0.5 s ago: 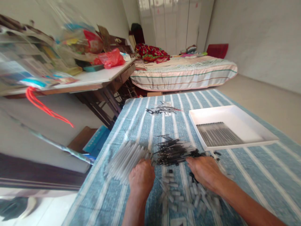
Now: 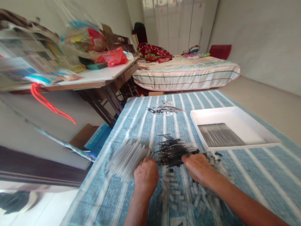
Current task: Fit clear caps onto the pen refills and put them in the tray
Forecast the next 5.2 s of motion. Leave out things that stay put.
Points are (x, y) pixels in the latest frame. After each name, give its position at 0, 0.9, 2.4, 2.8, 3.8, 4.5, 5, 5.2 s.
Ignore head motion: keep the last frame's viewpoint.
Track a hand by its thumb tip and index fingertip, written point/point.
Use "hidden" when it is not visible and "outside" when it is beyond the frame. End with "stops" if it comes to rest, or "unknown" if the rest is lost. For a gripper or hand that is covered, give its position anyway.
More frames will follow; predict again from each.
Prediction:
translucent gray pen barrel: hidden (162, 161) (171, 159) (168, 158) (180, 170) (181, 172) stops
black pen refill: hidden (187, 146) (182, 164) (183, 164) (187, 164) (193, 167) (192, 168) (189, 168)
left hand: (154, 167)/(155, 169) (163, 164)/(165, 162) (173, 166)/(173, 161) (171, 163)/(170, 159) (184, 175)/(183, 171) (185, 176)/(186, 177) stops
right hand: (192, 164)/(187, 163) (192, 150)/(190, 152) (185, 166)/(181, 166) (194, 171)/(197, 175) (189, 165)/(186, 165) (187, 168)/(185, 173) (187, 169)/(190, 176) (187, 168)/(192, 176)

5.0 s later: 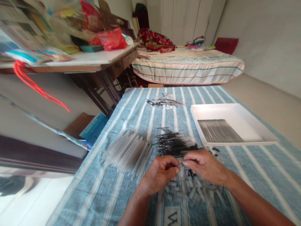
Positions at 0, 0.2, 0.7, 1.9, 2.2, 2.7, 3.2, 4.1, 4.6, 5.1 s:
translucent gray pen barrel: (180, 165) (181, 165) (180, 165) (182, 166) (184, 164) (185, 164) (172, 153) (170, 157) (172, 157) (174, 158)
left hand: (181, 170)/(183, 171) (182, 170)/(182, 171) (183, 170)/(183, 172) (182, 172)/(183, 172) (182, 170)/(184, 172) (182, 168)/(184, 171) (176, 156)/(172, 157) (168, 150)/(166, 147) (168, 149)/(167, 150) (170, 150)/(170, 152)
right hand: (184, 163)/(186, 169) (184, 161)/(188, 170) (182, 161)/(189, 171) (183, 164)/(190, 172) (184, 160)/(192, 171) (186, 156)/(195, 168) (190, 182)/(195, 180) (188, 178)/(192, 178) (187, 173)/(187, 174) (186, 173)/(189, 177)

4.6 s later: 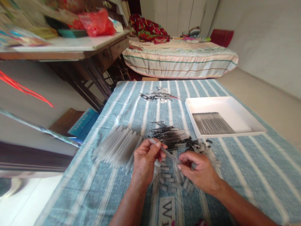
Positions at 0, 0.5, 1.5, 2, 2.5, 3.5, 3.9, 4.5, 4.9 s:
translucent gray pen barrel: (165, 151) (167, 152) (206, 111) (227, 122) stops
clear pen cap: (180, 163) (179, 163) (210, 121) hidden hidden hidden hidden hidden hidden
left hand: (161, 144)/(160, 144) (163, 144)/(164, 147) (170, 144)/(167, 142) (174, 148)/(172, 147) (174, 149)/(173, 148) (154, 153)/(156, 157) (144, 149)/(147, 149) (144, 152)/(144, 155) (146, 150)/(147, 153)
right hand: (181, 166)/(181, 167) (179, 166)/(182, 169) (209, 121)/(208, 125) (227, 121)/(228, 120) (229, 122)/(231, 125) (180, 151)/(179, 154) (182, 153)/(180, 154) (185, 158)/(182, 158) (182, 146)/(179, 145)

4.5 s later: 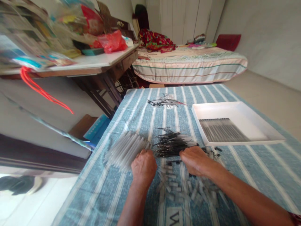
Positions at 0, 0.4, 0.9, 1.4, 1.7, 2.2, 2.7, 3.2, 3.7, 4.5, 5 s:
translucent gray pen barrel: hidden hidden (153, 151) (163, 153) (166, 154) (171, 153) (167, 151) (172, 155) (177, 158) (177, 159) (178, 163)
black pen refill: hidden hidden hidden (181, 137) (181, 138) (179, 141) (181, 145) (182, 149) (184, 153) (181, 154) (189, 158)
left hand: (152, 158)/(151, 160) (154, 155)/(155, 159) (156, 152)/(156, 150) (163, 156)/(165, 156) (165, 159)/(167, 158) (171, 160)/(171, 157) (169, 156)/(168, 153) (173, 159)/(172, 156) (178, 163)/(177, 162) (179, 164)/(178, 163) (180, 168)/(179, 166)
right hand: (193, 165)/(189, 165) (190, 153)/(186, 152) (192, 144)/(187, 142) (192, 144)/(186, 140) (192, 144)/(185, 141) (182, 153)/(177, 152) (193, 162)/(196, 166) (193, 165)/(196, 169) (186, 151)/(185, 150) (182, 156)/(181, 156) (185, 161)/(184, 163)

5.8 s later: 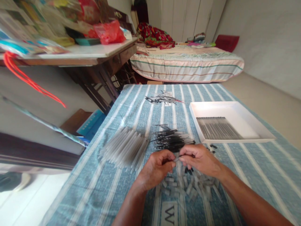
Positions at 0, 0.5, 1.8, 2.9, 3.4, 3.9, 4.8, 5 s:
translucent gray pen barrel: (175, 160) (176, 161) (176, 156) (166, 148) (164, 154) (163, 152) (165, 153) (166, 154)
clear pen cap: hidden hidden hidden hidden hidden (191, 167) (183, 167) (181, 166)
left hand: (176, 165)/(176, 164) (177, 165)/(177, 164) (175, 161)/(178, 164) (170, 150)/(166, 154) (166, 147)/(164, 145) (160, 144)/(159, 144) (162, 145)/(160, 145) (163, 145)/(161, 146)
right hand: (180, 158)/(183, 163) (179, 158)/(185, 165) (177, 153)/(185, 163) (200, 160)/(198, 162) (198, 158)/(198, 161) (191, 167)/(190, 170) (184, 170)/(185, 175) (183, 168)/(183, 174)

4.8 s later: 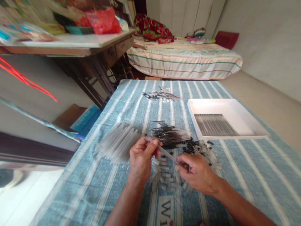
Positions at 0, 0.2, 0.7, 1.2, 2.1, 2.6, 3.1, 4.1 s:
translucent gray pen barrel: (162, 149) (163, 150) (163, 150) (166, 144) (234, 122) (233, 123) stops
clear pen cap: (179, 163) (178, 162) (175, 160) (170, 152) hidden hidden hidden hidden
left hand: (159, 141)/(157, 142) (160, 141)/(158, 143) (160, 141)/(158, 143) (164, 141)/(165, 144) (171, 143)/(168, 145) (168, 145)/(165, 145) (154, 143)/(155, 144) (145, 147)/(144, 150)
right hand: (180, 166)/(181, 171) (180, 164)/(180, 170) (178, 162)/(176, 167) (171, 156)/(172, 158) (231, 124)/(233, 127) (232, 125)/(235, 129) (232, 123)/(233, 126) (181, 148)/(180, 151)

